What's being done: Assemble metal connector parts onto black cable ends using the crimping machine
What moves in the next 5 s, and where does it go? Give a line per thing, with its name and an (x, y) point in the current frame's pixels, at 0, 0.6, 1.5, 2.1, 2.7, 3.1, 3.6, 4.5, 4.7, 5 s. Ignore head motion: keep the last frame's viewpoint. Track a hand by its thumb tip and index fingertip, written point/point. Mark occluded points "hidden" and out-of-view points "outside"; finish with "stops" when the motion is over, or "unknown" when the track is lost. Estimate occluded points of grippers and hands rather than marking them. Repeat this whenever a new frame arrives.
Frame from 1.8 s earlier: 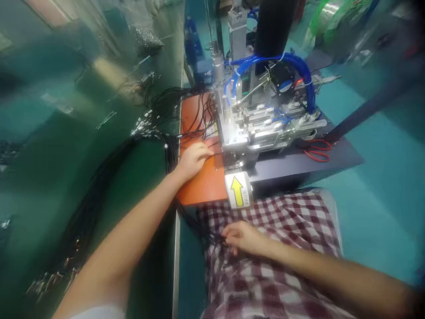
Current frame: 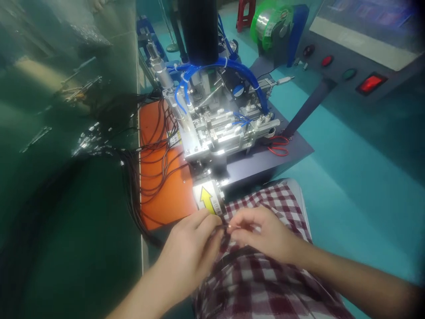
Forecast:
black cable with stripped wire end: (224, 226) (214, 230) (210, 209) (207, 197) (199, 190) (198, 193) (198, 191) (199, 191) (200, 191) (201, 195)
left hand: (220, 232)/(225, 233) (224, 236)/(224, 243) (211, 210)/(209, 217) (207, 195)/(206, 200) (200, 184)/(201, 190) (198, 189)/(199, 193) (199, 187)/(201, 195) (195, 187)/(196, 193) (200, 188)/(202, 192) (202, 193)/(200, 197)
right hand: (230, 231)/(231, 233) (222, 226)/(218, 237) (217, 206)/(216, 206) (209, 197)/(213, 202) (201, 186)/(208, 193) (202, 188)/(208, 195) (201, 187)/(207, 197) (200, 190)/(207, 196) (203, 188)/(207, 196) (205, 192)/(209, 199)

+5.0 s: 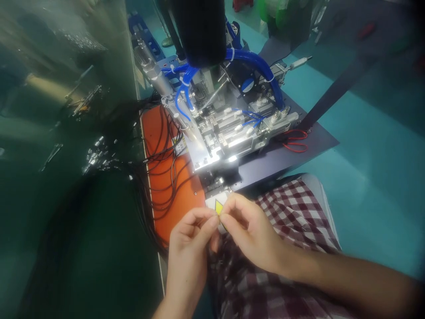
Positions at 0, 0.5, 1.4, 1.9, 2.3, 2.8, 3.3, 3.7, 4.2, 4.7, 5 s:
black cable with stripped wire end: (218, 219) (225, 221) (229, 232) (235, 248) (236, 255) (229, 238) (224, 231) (214, 214) (219, 214) (223, 218) (223, 219)
left hand: (219, 217)/(217, 220) (227, 222)/(225, 224) (229, 233)/(230, 240) (235, 251)/(238, 255) (238, 257)/(237, 263) (229, 237)/(227, 242) (226, 232)/(226, 235) (213, 214)/(214, 222) (220, 215)/(220, 218) (226, 221)/(226, 221) (226, 221)/(227, 222)
right hand: (222, 215)/(227, 224) (235, 213)/(234, 216) (232, 230)/(236, 233) (241, 246)/(243, 247) (239, 245)/(239, 257) (231, 220)/(229, 228) (229, 227)/(233, 237) (223, 204)/(227, 216) (222, 200)/(227, 207) (224, 211)/(229, 218) (225, 213)/(229, 220)

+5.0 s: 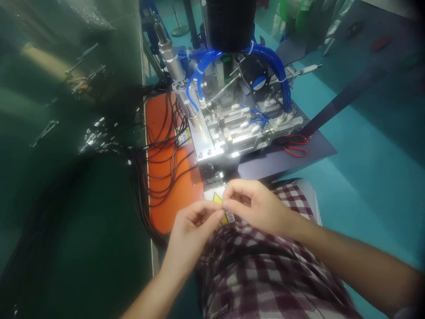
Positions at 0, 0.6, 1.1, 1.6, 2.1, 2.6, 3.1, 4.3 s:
black cable with stripped wire end: (222, 209) (218, 208) (220, 213) (221, 215) (220, 211) (217, 185) (213, 180) (214, 189)
left hand: (225, 211)/(225, 213) (217, 205)/(217, 212) (222, 214)/(220, 220) (221, 215)/(219, 217) (221, 214)/(220, 211) (219, 181)/(214, 190) (214, 175)/(212, 183) (214, 184)/(212, 191)
right hand: (224, 204)/(228, 211) (224, 203)/(232, 213) (229, 205)/(233, 213) (225, 212)/(230, 221) (224, 207)/(229, 217) (219, 184)/(219, 186) (216, 180)/(219, 184) (215, 185)/(220, 196)

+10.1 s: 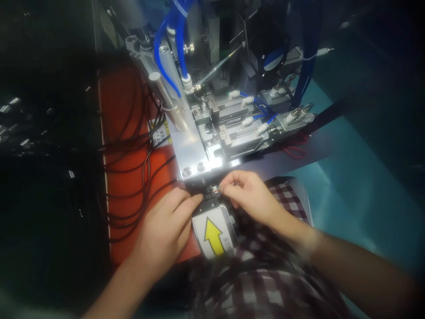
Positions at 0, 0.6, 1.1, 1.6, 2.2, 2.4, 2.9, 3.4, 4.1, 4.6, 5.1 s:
right hand: (221, 190)/(222, 192) (219, 189)/(222, 193) (220, 189)/(224, 196) (217, 186)/(221, 192) (218, 186)/(222, 192) (219, 187)/(223, 192) (221, 187)/(221, 192) (219, 186)/(222, 192) (222, 187)/(220, 188) (218, 187)/(219, 191) (216, 182)/(218, 190)

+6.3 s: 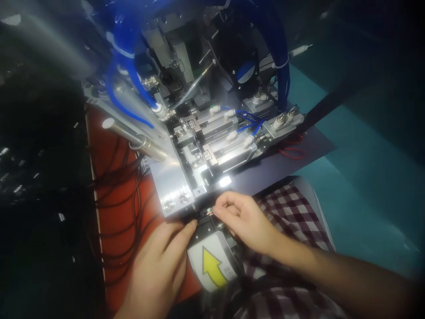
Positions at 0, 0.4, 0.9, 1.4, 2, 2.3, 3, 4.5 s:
black cable with stripped wire end: (200, 219) (206, 215) (208, 212) (208, 213) (207, 213) (208, 212) (178, 234) (168, 239)
left hand: (179, 238)/(194, 225) (177, 239)/(199, 219) (178, 238)/(206, 215) (177, 240)/(205, 213) (175, 239)/(206, 213) (177, 239)/(207, 214) (158, 270)/(160, 253) (135, 262)/(158, 243)
right hand: (213, 209)/(217, 216) (220, 200)/(217, 209) (221, 203)/(220, 213) (216, 212)/(218, 216) (212, 206)/(216, 213) (221, 198)/(225, 210) (211, 206)/(217, 214) (228, 229)/(209, 221)

